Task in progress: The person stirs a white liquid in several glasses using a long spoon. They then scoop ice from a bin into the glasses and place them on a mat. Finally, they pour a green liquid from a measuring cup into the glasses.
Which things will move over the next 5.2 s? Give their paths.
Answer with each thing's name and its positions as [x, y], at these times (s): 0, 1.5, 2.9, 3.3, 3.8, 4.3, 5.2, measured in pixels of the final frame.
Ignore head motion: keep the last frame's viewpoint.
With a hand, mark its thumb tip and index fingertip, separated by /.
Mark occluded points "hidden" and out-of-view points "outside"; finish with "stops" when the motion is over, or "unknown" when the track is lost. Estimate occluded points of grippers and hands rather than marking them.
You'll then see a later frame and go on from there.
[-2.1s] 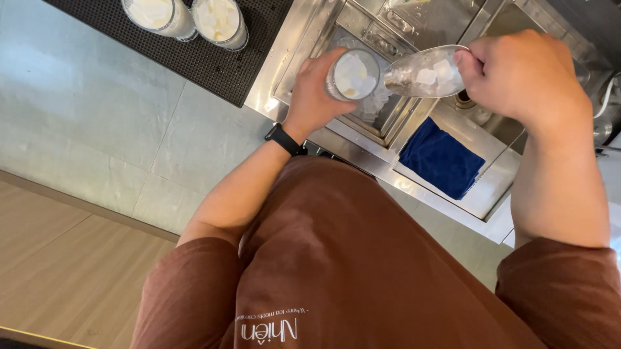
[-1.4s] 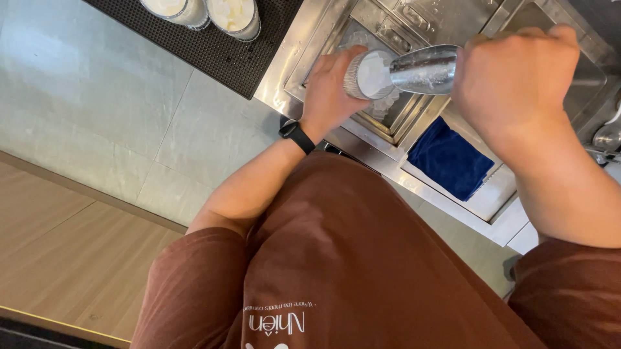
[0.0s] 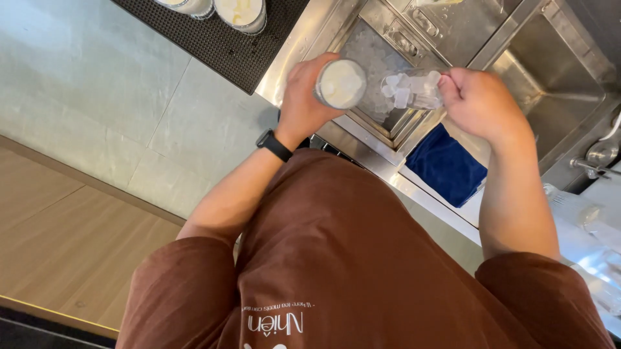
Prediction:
ribbed glass of milk: [341, 84] outside hidden outside stops
ribbed glass of milk: hidden outside [620, 309] [586, 283] [476, 197] [303, 126] [317, 79]
metal ice scoop: [417, 89] [444, 209] [503, 342] [540, 258] [472, 173] [381, 70] [416, 70]
left hand: [347, 106]/[337, 59] outside [568, 297]/[603, 282] [507, 255]/[543, 230] [442, 183]/[449, 138] [325, 148]/[308, 103] [330, 114]/[326, 61]
right hand: [441, 80]/[450, 102] [461, 213]/[455, 231] outside [566, 274]/[555, 280] [520, 187]/[510, 188] [391, 82]/[397, 83] [438, 70]/[447, 86]

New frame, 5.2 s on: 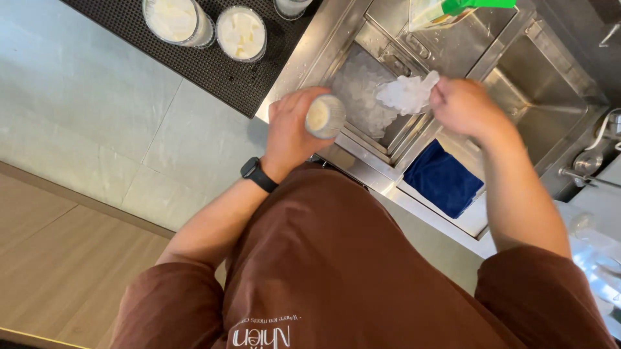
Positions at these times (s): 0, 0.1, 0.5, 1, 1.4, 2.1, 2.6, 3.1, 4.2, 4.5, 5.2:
ribbed glass of milk: [324, 116] [342, 111] [395, 99] [338, 98] [283, 132] [391, 110] [378, 101] [372, 109] [313, 128] [215, 128] outside
metal ice scoop: [409, 94] [423, 93] [430, 95] [386, 101] [358, 101] [428, 104] [438, 101] [420, 102] outside outside [353, 103]
left hand: [332, 139]/[328, 92] [346, 135]/[345, 89] [399, 123]/[400, 71] [356, 120]/[337, 74] [301, 148]/[274, 109] [394, 133]/[398, 86] [389, 122]/[386, 77] [382, 131]/[381, 85] [332, 144]/[314, 103] [246, 130]/[202, 106] outside
right hand: [430, 95]/[439, 109] [450, 87]/[464, 109] [479, 111]/[479, 105] [406, 114]/[405, 117] [371, 106]/[376, 115] [471, 106]/[475, 110] [463, 96]/[468, 110] [455, 93]/[468, 111] [430, 6]/outside [415, 2]/outside [383, 112]/[389, 91]

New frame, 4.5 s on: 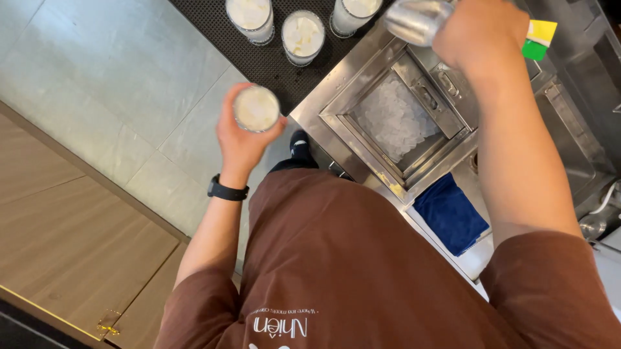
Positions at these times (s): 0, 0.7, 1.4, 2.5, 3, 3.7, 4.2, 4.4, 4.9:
ribbed glass of milk: [256, 109] outside outside outside outside outside outside outside hidden
metal ice scoop: [417, 21] [376, 124] [376, 124] [374, 121] [351, 58] [386, 126] [375, 128] stops
left hand: [283, 117]/[250, 86] outside [185, 42]/[163, 8] [231, 194]/[232, 185] [235, 183]/[238, 175] [236, 189]/[235, 182] [338, 152]/[340, 146] [411, 136]/[421, 119] [407, 125]/[395, 114]
right hand: [453, 38]/[457, 32] [403, 136]/[412, 118] [416, 133]/[423, 104] [392, 128]/[392, 129] [388, 53]/[397, 60] [396, 127]/[405, 130] [407, 189]/[417, 175] [412, 243]/[425, 233] [465, 347]/outside

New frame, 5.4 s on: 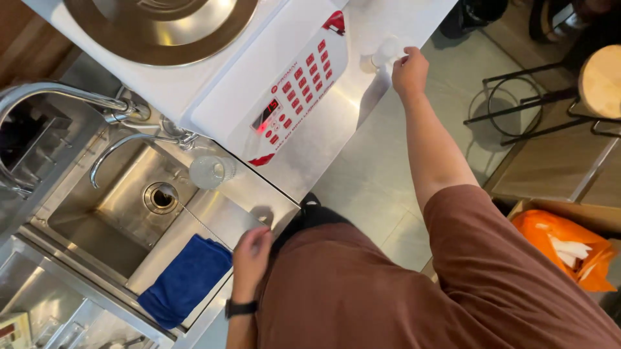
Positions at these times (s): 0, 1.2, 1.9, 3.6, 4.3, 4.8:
small clear measuring cup: [385, 55] [304, 133] [295, 142] stops
larger measuring cup of green liquid: hidden outside [353, 167] outside [182, 346] [188, 345]
long twisted bar spoon: [202, 224] [202, 224] hidden [149, 261] [135, 338] [141, 336]
left hand: [265, 239]/[266, 232] [310, 129]/[287, 143] [368, 182]/[324, 169] [197, 341]/outside [205, 335]/outside [210, 334]/outside
right hand: [400, 61]/[405, 49] outside [361, 182]/[335, 156] [145, 274]/[132, 274] outside outside

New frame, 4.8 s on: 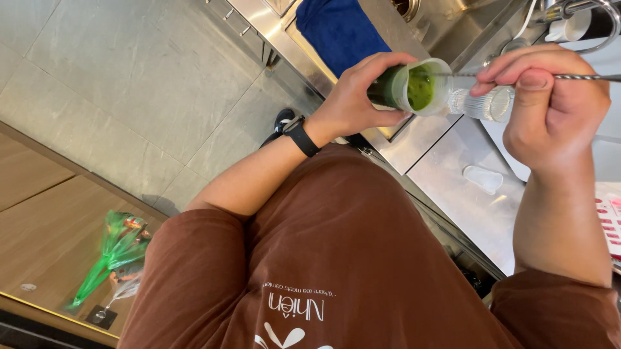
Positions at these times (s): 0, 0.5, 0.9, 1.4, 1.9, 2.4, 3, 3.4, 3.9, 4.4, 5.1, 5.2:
small clear measuring cup: [482, 178] [482, 178] [482, 178] [482, 178] [482, 178] [482, 178] [482, 178] [482, 178] [482, 178] [482, 178] [510, 237] [506, 238]
larger measuring cup of green liquid: [412, 87] [409, 88] [408, 88] [409, 85] [415, 68] [433, 20] [360, 81] [421, 137] [483, 222] [533, 272] [577, 260] [569, 249]
long twisted bar spoon: [539, 77] [529, 90] [524, 98] [517, 106] [520, 124] [586, 74] [392, 83] [384, 81] [384, 81] [384, 81] hidden hidden
left hand: [408, 112]/[413, 65] [405, 114]/[409, 67] [404, 113]/[409, 67] [405, 109]/[410, 65] [407, 95]/[411, 48] [435, 45]/[430, 1] [368, 109]/[354, 56] [419, 159]/[425, 117] [465, 237]/[486, 206] [476, 200]/[476, 168] [496, 244]/[505, 225] [494, 244]/[501, 227]
right hand: [534, 67]/[505, 80] [520, 81]/[494, 94] [519, 90]/[492, 100] [522, 101]/[493, 107] [583, 145]/[539, 137] outside [381, 103]/[385, 89] [422, 179]/[455, 133] [467, 228]/[506, 221] [513, 276]/[554, 274] [544, 269]/[599, 242] [541, 262]/[594, 229]

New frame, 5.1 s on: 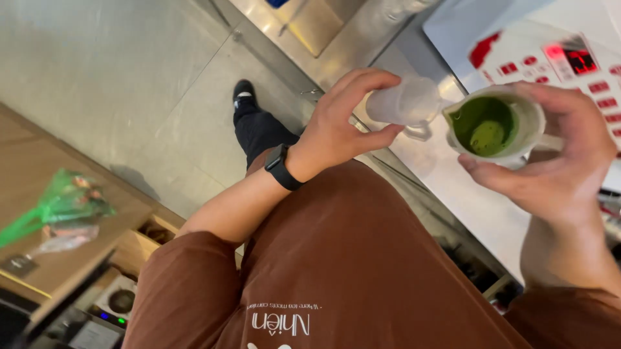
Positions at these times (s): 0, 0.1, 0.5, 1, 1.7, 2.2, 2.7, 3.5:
small clear measuring cup: [406, 103] [394, 96] [284, 31] outside outside outside outside outside
larger measuring cup of green liquid: [495, 126] [483, 111] [405, 15] outside outside outside outside outside
left hand: [397, 124]/[397, 84] [389, 117]/[384, 78] [296, 58]/[265, 6] outside outside outside outside outside
right hand: [459, 151]/[517, 87] [454, 142]/[508, 68] [394, 65]/outside outside outside outside unknown

